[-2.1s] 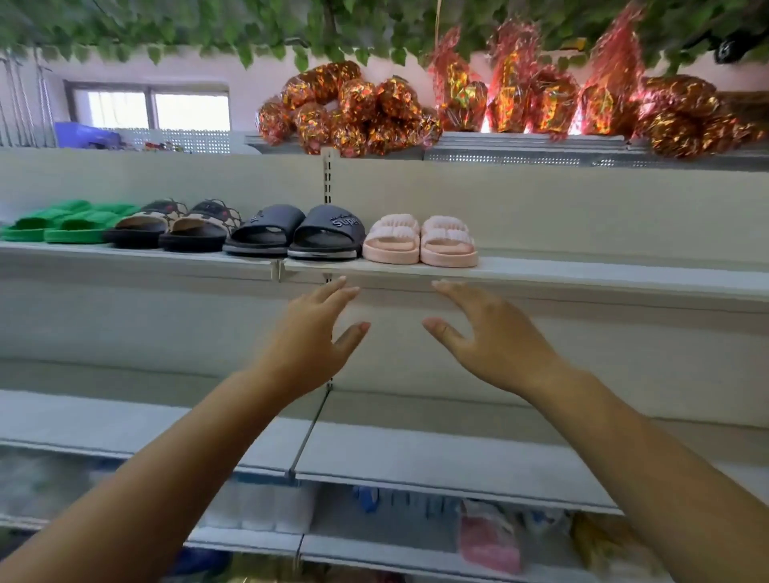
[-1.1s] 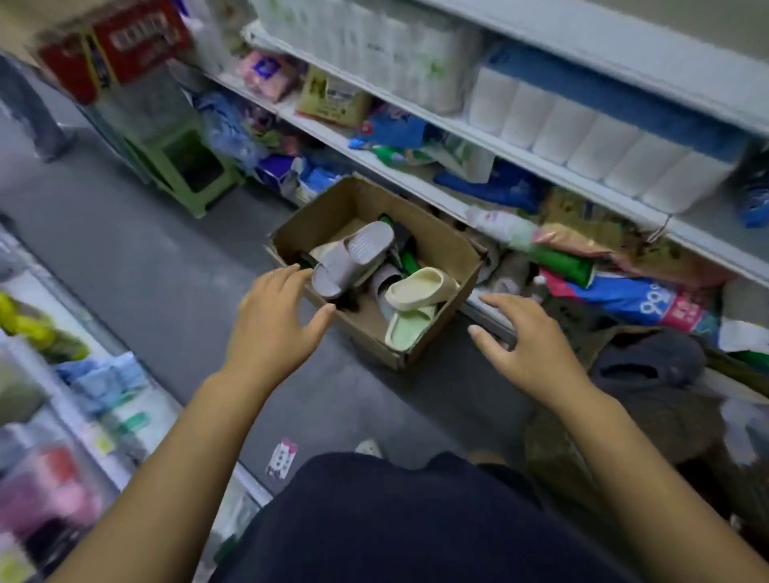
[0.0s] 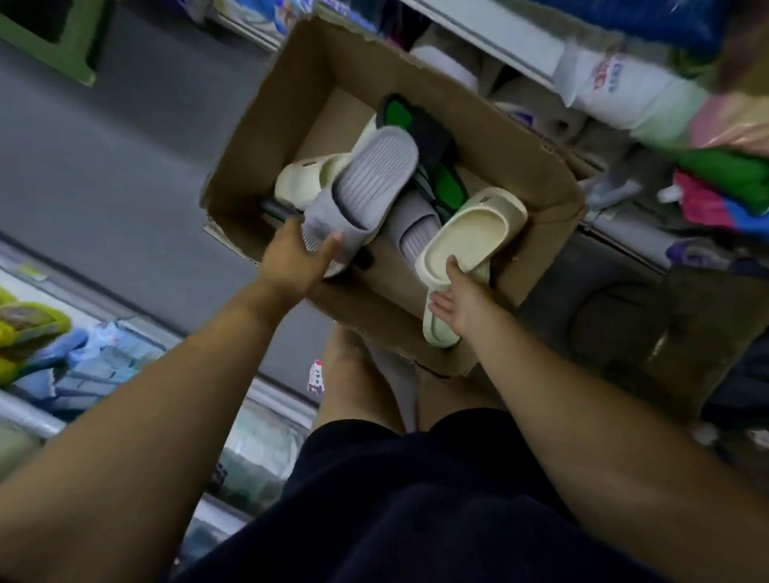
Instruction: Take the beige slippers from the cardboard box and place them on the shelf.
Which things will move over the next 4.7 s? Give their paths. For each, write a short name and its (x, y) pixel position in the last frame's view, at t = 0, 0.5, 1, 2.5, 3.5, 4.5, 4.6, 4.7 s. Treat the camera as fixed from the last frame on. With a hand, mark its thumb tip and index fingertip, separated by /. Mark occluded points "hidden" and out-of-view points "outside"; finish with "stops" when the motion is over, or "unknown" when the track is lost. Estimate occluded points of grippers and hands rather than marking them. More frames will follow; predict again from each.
beige ribbed slipper: (471, 237) (467, 213) (348, 234) (372, 226) (358, 245) (384, 290) (402, 306) (450, 345)
beige ribbed slipper: (310, 179) (310, 179) (310, 179) (312, 175) (238, 196) (271, 247) (296, 277) (330, 329)
gray slipper with lettering: (359, 198) (411, 217) (445, 199) stops
left hand: (342, 233)/(312, 225) (378, 231)/(381, 244) (277, 191)/(290, 203) (314, 190)/(300, 199) (234, 225)/(223, 235) (268, 293)/(270, 294) (297, 324)/(305, 319) (331, 363)/(341, 341)
right hand: (443, 260)/(436, 279) (433, 282)/(430, 282) (415, 272)/(419, 268) (350, 270)/(367, 258) (353, 286)/(360, 275) (388, 332)/(405, 316) (408, 355)/(426, 331) (449, 397)/(473, 363)

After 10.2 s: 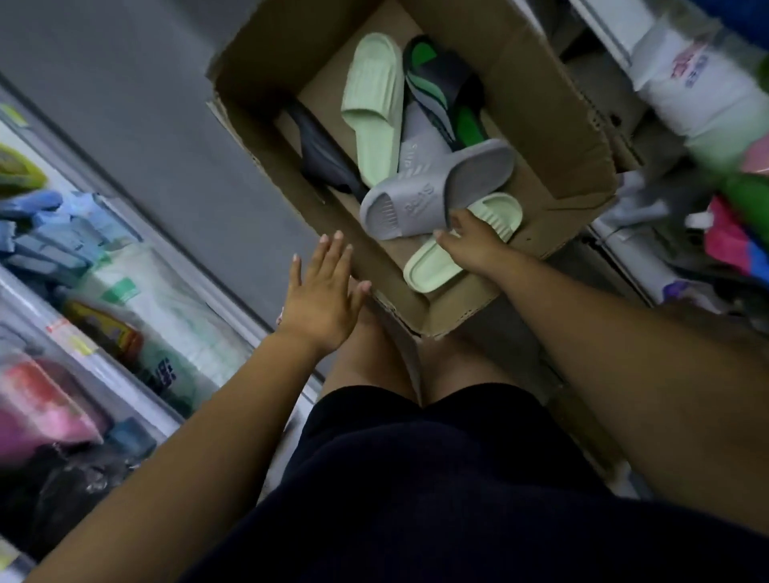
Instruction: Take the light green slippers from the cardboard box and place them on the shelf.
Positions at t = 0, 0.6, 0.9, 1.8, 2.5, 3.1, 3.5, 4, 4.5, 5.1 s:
gray slipper with lettering: (435, 190) (407, 178) (320, 125) (227, 142) (270, 144) (428, 231) outside outside hidden hidden
gray slipper with lettering: (421, 142) (421, 142) (427, 165) (362, 245) (360, 236) (503, 296) outside outside hidden hidden
left hand: (366, 279)/(348, 243) (362, 192)/(356, 178) (287, 167)/(278, 156) (199, 185)/(186, 172) (235, 177)/(221, 157) (370, 278)/(363, 212) outside outside unknown
right hand: (433, 231)/(445, 216) (436, 176)/(431, 170) (434, 160)/(430, 168) (378, 206)/(374, 197) (332, 262)/(338, 274) (453, 385)/(478, 366) outside outside outside unknown

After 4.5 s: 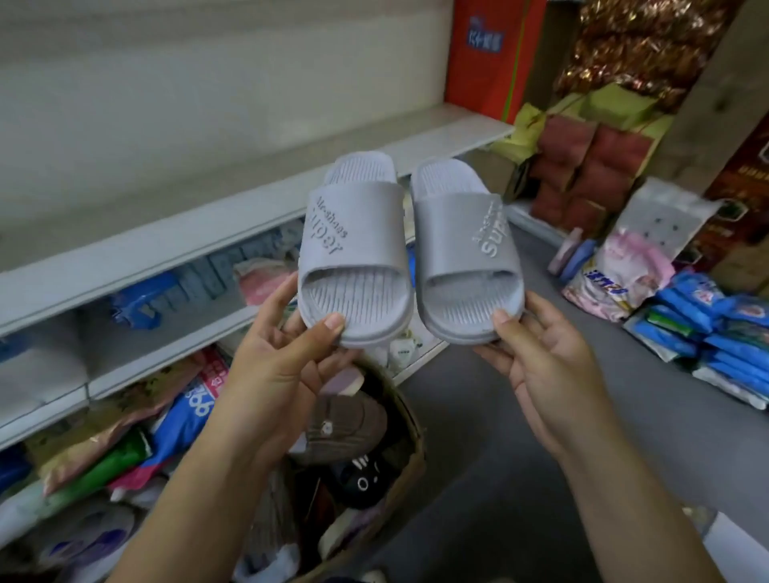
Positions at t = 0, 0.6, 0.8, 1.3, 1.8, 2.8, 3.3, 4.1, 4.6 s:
gray slipper with lettering: (356, 246) (495, 19) outside outside outside outside outside hidden hidden
gray slipper with lettering: (465, 250) (589, 14) outside outside outside outside outside hidden hidden
left hand: (337, 324)/(314, 273) (500, 90)/(426, 60) outside outside outside outside (424, 233)/(361, 214) outside outside
right hand: (500, 312)/(499, 284) (622, 74)/(612, 47) outside outside outside outside (485, 199)/(451, 155) outside outside

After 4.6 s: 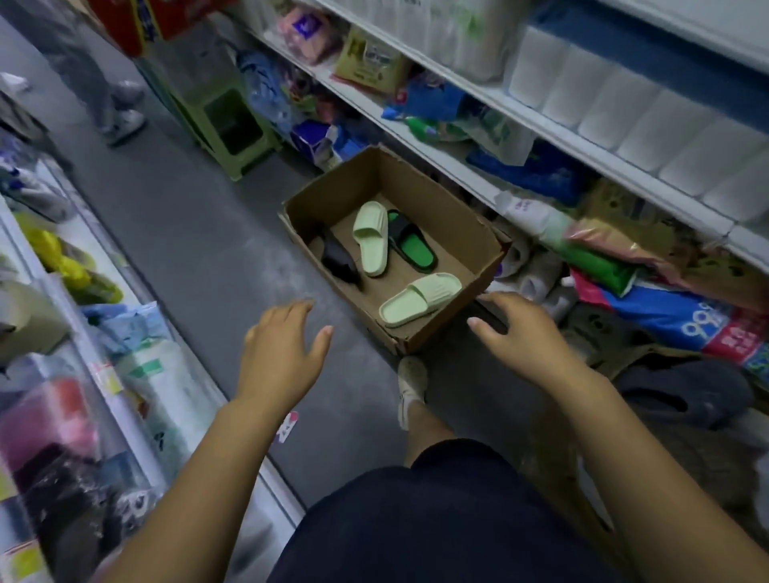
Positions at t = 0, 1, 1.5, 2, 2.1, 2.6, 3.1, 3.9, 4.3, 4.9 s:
light green ribbed slipper: (371, 237) (372, 230) (364, 228) (371, 266) (370, 270) (374, 273) (366, 238) (544, 187) outside hidden
light green ribbed slipper: (421, 299) (417, 302) (428, 274) (399, 303) (404, 303) (403, 306) (404, 276) (609, 278) outside hidden
left hand: (329, 326)/(310, 302) (372, 221)/(363, 214) (366, 215)/(358, 219) (356, 259)/(355, 268) (359, 270)/(358, 275) (367, 283)/(353, 266) (353, 248)/(349, 250) (487, 209)/(506, 195) outside unknown
right hand: (469, 319)/(475, 298) (421, 281)/(440, 285) (436, 260)/(441, 265) (393, 295)/(393, 306) (394, 299)/(398, 309) (389, 285)/(431, 294) (394, 251)/(413, 268) (590, 290)/(633, 302) outside unknown

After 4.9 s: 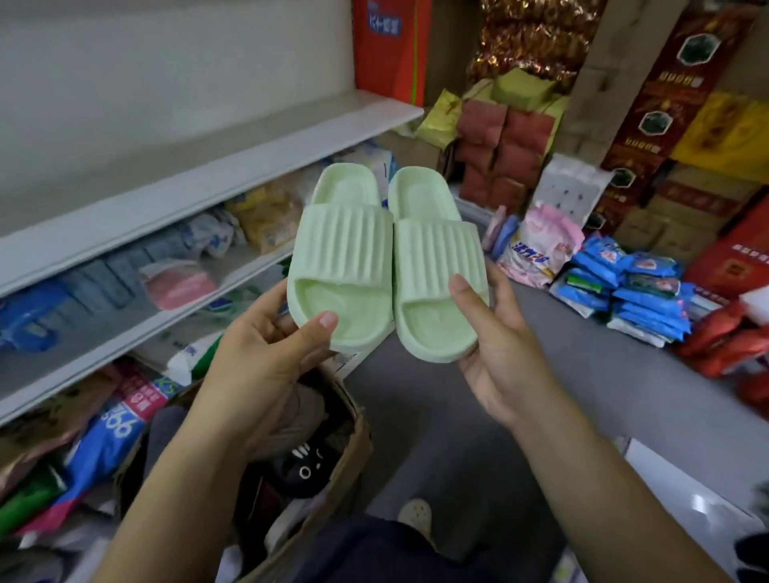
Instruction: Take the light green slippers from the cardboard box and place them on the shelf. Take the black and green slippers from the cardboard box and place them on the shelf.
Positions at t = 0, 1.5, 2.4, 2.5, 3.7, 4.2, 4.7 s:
light green ribbed slipper: (342, 256) outside outside outside hidden hidden hidden
light green ribbed slipper: (437, 262) outside outside outside hidden hidden hidden
left hand: (329, 320)/(331, 278) outside outside outside (455, 325)/(395, 325) outside outside
right hand: (451, 284)/(464, 256) outside outside outside (457, 281)/(410, 249) outside outside

